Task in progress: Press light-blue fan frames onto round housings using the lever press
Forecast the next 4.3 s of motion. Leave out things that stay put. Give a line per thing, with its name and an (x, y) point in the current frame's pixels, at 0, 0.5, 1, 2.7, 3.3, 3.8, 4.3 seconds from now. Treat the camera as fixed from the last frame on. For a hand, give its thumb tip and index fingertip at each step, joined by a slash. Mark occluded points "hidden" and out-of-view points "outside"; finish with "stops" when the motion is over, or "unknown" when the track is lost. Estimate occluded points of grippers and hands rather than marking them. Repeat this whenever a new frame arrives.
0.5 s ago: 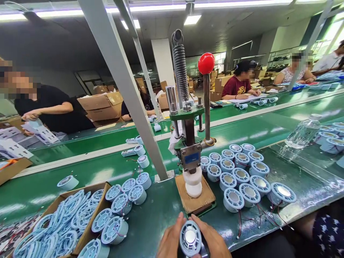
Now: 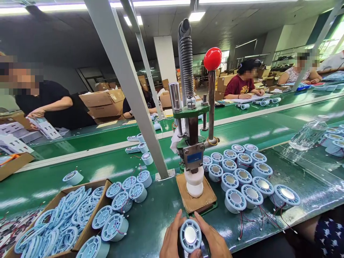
press lever with red knob: (212, 90) (212, 90) (212, 90) (206, 109) (207, 108) (206, 103) (211, 93)
round light-blue housing: (190, 237) (191, 237) (176, 196) (190, 191) stops
light-blue fan frame ring: (190, 234) (191, 236) (175, 196) hidden hidden hidden hidden
round light-blue housing: (73, 178) (73, 178) (73, 178) (73, 178) (73, 178) (94, 163) hidden
round light-blue housing: (147, 158) (147, 158) (147, 158) (139, 156) (158, 200) stops
right hand: (196, 245)/(197, 214) (198, 242)/(191, 219) (220, 75)/(214, 43) (198, 62)/(195, 72) (200, 66)/(197, 72) (201, 62)/(197, 69) (208, 165)/(224, 142)

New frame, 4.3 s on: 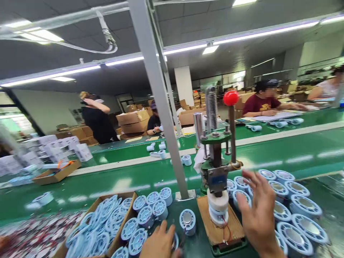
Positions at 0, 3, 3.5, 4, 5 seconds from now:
round light-blue housing: hidden outside outside (206, 227) (220, 206)
light-blue fan frame ring: hidden hidden outside (207, 224) hidden
round light-blue housing: (188, 221) (188, 221) (188, 221) (188, 221) (190, 203)
right hand: (237, 184)/(252, 163) outside/(227, 242) outside/(230, 237) (249, 135)/(240, 114) unknown

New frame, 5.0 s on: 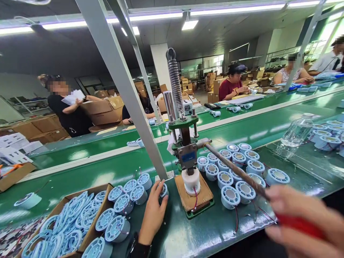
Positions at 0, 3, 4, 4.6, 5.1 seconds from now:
round light-blue housing: (163, 191) (186, 235) (180, 225) (189, 185) (190, 185)
light-blue fan frame ring: hidden (170, 241) (179, 222) hidden hidden
left hand: (163, 196)/(163, 183) (171, 251)/(161, 219) (180, 226)/(177, 205) (195, 186)/(192, 173) (193, 189)/(185, 170)

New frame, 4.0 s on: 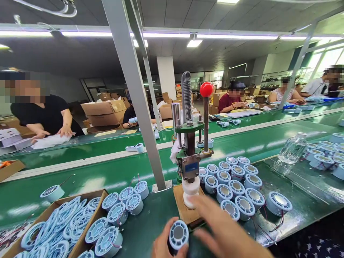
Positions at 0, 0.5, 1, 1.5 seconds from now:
press lever with red knob: (206, 115) (203, 114) (204, 115) (247, 187)
round light-blue housing: (178, 236) (190, 193) (191, 193) (190, 197)
left hand: (179, 237)/(176, 213) (197, 195)/(193, 181) (194, 198)/(187, 178) (194, 201)/(184, 179)
right hand: (202, 222)/(187, 197) (199, 81)/(192, 89) (204, 77)/(195, 81) (266, 223)/(256, 223)

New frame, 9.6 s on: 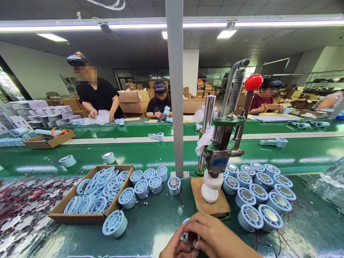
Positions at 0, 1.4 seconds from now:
right hand: (201, 248)/(183, 234) (197, 236)/(189, 230)

